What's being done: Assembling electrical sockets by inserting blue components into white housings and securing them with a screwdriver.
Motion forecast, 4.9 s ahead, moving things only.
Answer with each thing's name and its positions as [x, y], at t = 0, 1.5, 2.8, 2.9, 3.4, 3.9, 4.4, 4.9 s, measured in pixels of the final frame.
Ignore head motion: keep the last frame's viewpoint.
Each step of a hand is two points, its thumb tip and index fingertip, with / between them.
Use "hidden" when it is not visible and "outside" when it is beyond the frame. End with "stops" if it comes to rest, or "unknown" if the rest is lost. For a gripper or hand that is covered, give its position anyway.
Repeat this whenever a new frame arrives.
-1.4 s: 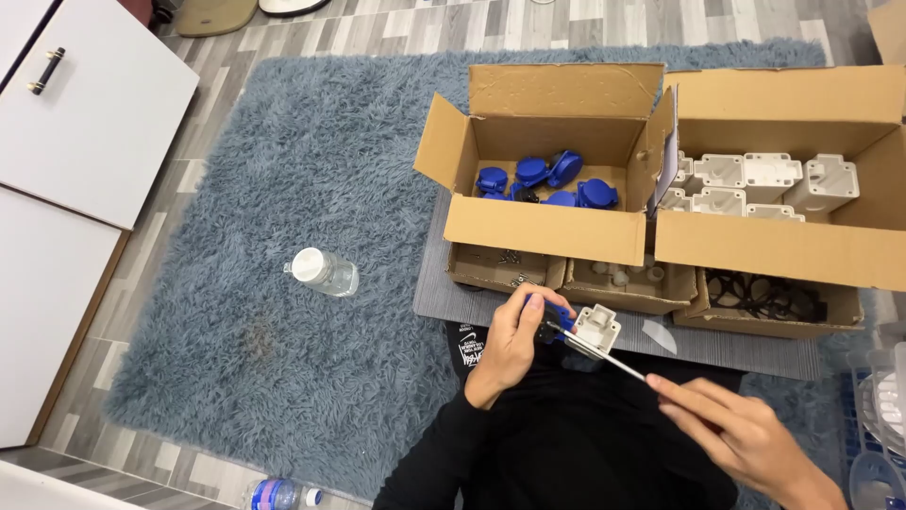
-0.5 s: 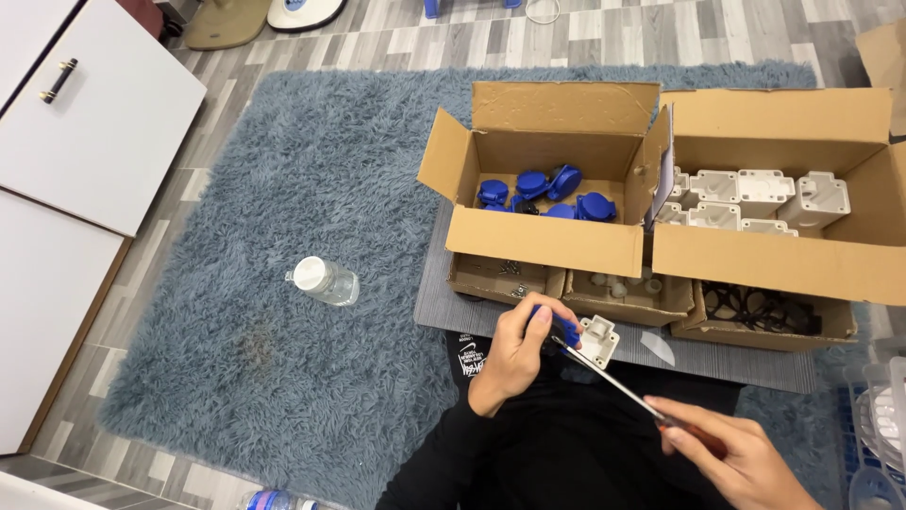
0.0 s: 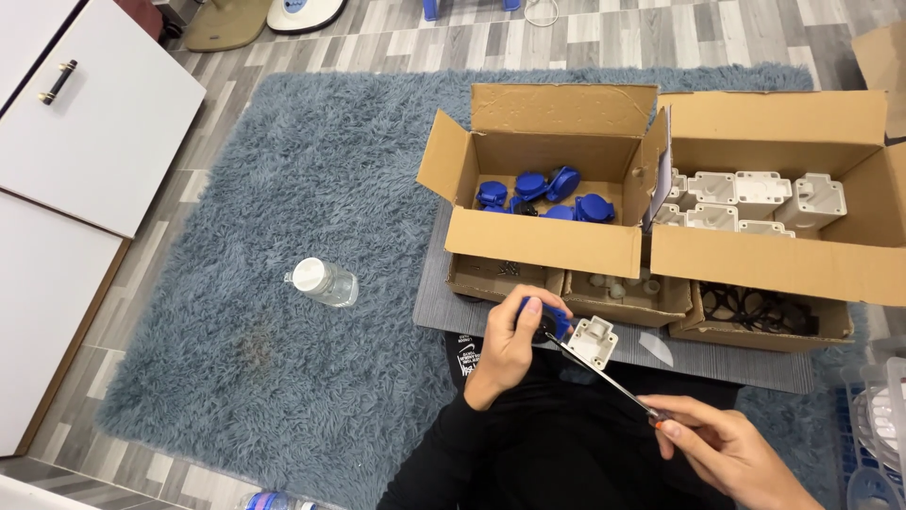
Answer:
orange-handled screwdriver: [648, 411] [640, 397] [652, 402] [652, 398] [651, 395] [644, 388] [640, 402] [641, 394]
right hand: [669, 431]/[641, 402] [648, 424]/[636, 385] [662, 428]/[651, 389] [661, 423]/[652, 387] [660, 419]/[650, 383] [664, 408]/[653, 384] [645, 426]/[637, 389] [654, 417]/[648, 384]

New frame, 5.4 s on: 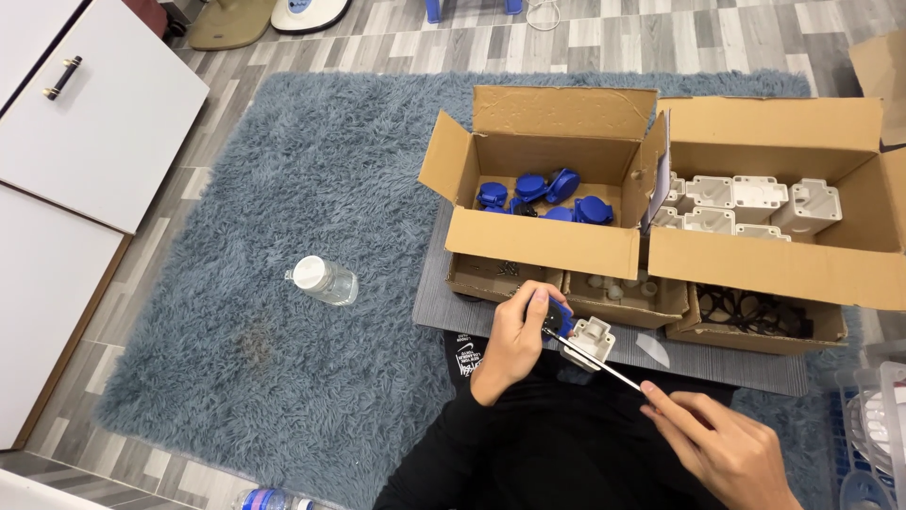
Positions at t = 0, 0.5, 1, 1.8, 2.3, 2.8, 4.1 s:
blue and black socket insert: [556, 319] [560, 326] [536, 315] [550, 339] [596, 378] [604, 380] [615, 370]
orange-handled screwdriver: [644, 391] [638, 409] [636, 408] [594, 412] [614, 405] stops
left hand: [545, 294]/[563, 303] [548, 302]/[564, 309] [539, 299]/[553, 289] [559, 365]/[560, 323] [589, 356]/[617, 352] [578, 340]/[614, 357] [613, 383]/[615, 339]
right hand: [658, 410]/[652, 386] [645, 440]/[635, 396] [643, 442]/[637, 398] [605, 426]/[600, 412] [583, 413]/[617, 355] [598, 407]/[614, 359] [604, 388]/[638, 347]

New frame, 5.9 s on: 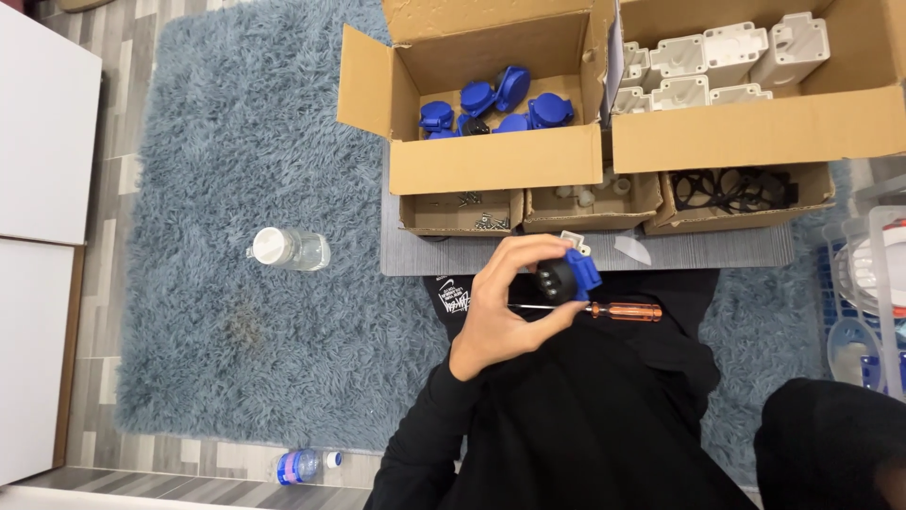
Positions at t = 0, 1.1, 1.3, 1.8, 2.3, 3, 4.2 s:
blue and black socket insert: [566, 278] [513, 253] [528, 251] [549, 164] [570, 91] stops
white plastic socket housing: [573, 244] [573, 244] [573, 244] [561, 256] [568, 257] [584, 283] [592, 283]
left hand: [587, 299]/[566, 251] [481, 245]/[505, 235] [522, 277]/[518, 221] [567, 180]/[540, 132] [578, 145]/[560, 113] [582, 301]/[573, 226] [615, 316]/[579, 242]

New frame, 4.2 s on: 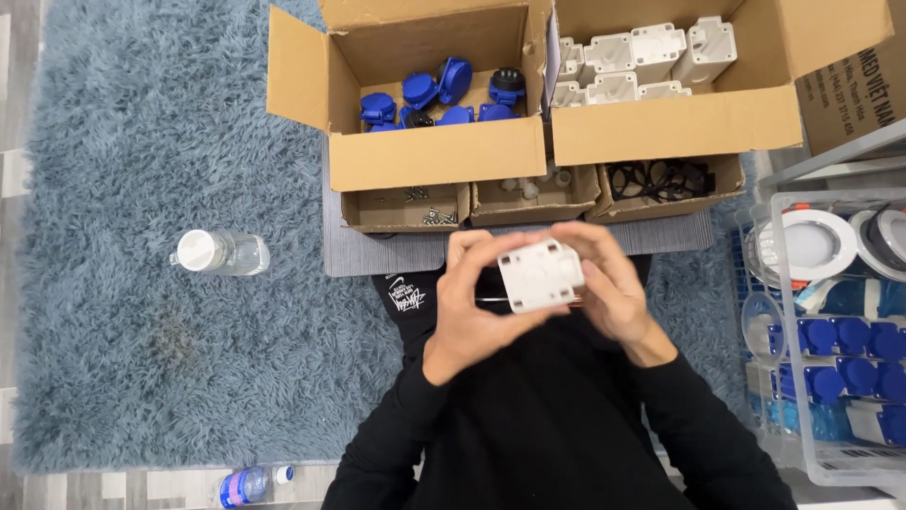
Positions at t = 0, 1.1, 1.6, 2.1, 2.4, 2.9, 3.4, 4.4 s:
white plastic socket housing: [541, 275] [518, 250] [516, 248] [515, 248] [515, 248] [515, 250] [513, 251] [503, 256]
left hand: [564, 307]/[526, 236] [534, 270]/[508, 231] [533, 268]/[507, 230] [533, 268]/[506, 230] [533, 268]/[505, 230] [531, 268]/[505, 232] [531, 270]/[503, 233] [527, 271]/[493, 232]
right hand: [585, 263]/[561, 225] [540, 252]/[533, 252] [534, 250]/[526, 249] [532, 249]/[526, 250] [534, 247]/[526, 249] [531, 249]/[525, 250] [531, 251]/[525, 252] [502, 236]/[495, 234]

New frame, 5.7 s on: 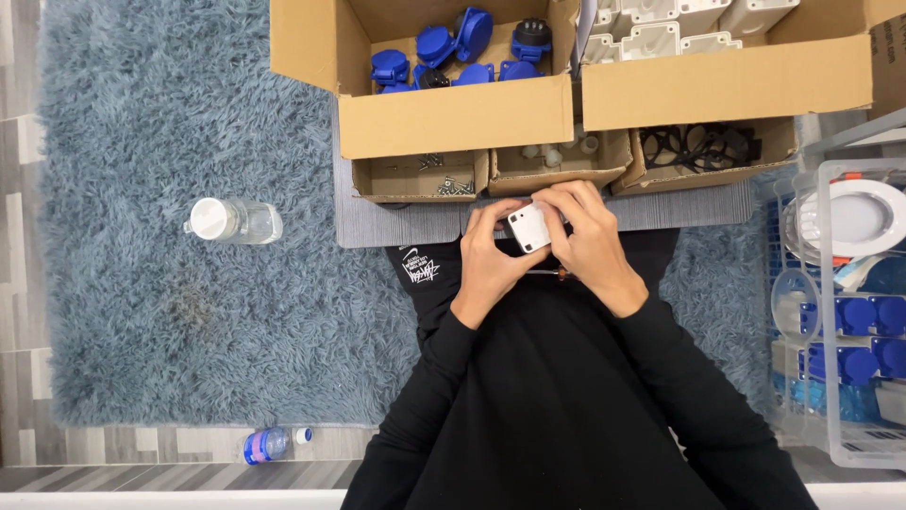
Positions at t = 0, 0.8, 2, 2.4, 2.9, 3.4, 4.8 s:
white plastic socket housing: [531, 227] [530, 225] [530, 226] [532, 229] [533, 229] [539, 234] [544, 252]
left hand: [546, 246]/[517, 204] [546, 245]/[516, 203] [547, 246]/[517, 205] [548, 247]/[517, 206] [546, 248]/[518, 208] [559, 255]/[526, 202] [546, 280]/[527, 235]
right hand: [543, 200]/[533, 198] [543, 199]/[535, 196] [543, 201]/[535, 198] [543, 201]/[535, 199] [542, 204]/[534, 200] [608, 197]/[602, 189] [582, 244]/[584, 238]

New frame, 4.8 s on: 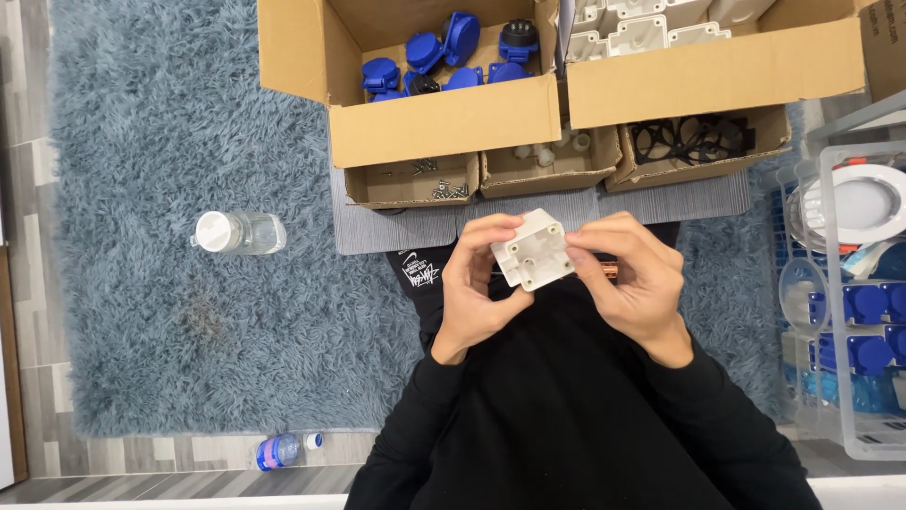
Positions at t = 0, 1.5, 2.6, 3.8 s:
white plastic socket housing: [534, 251] [554, 231] [753, 7] [749, 1]
left hand: [536, 280]/[514, 236] [554, 261]/[552, 207] [531, 225]/[534, 206] [467, 234]/[469, 222]
right hand: [567, 243]/[569, 237] [565, 254]/[563, 193] [742, 8]/outside outside

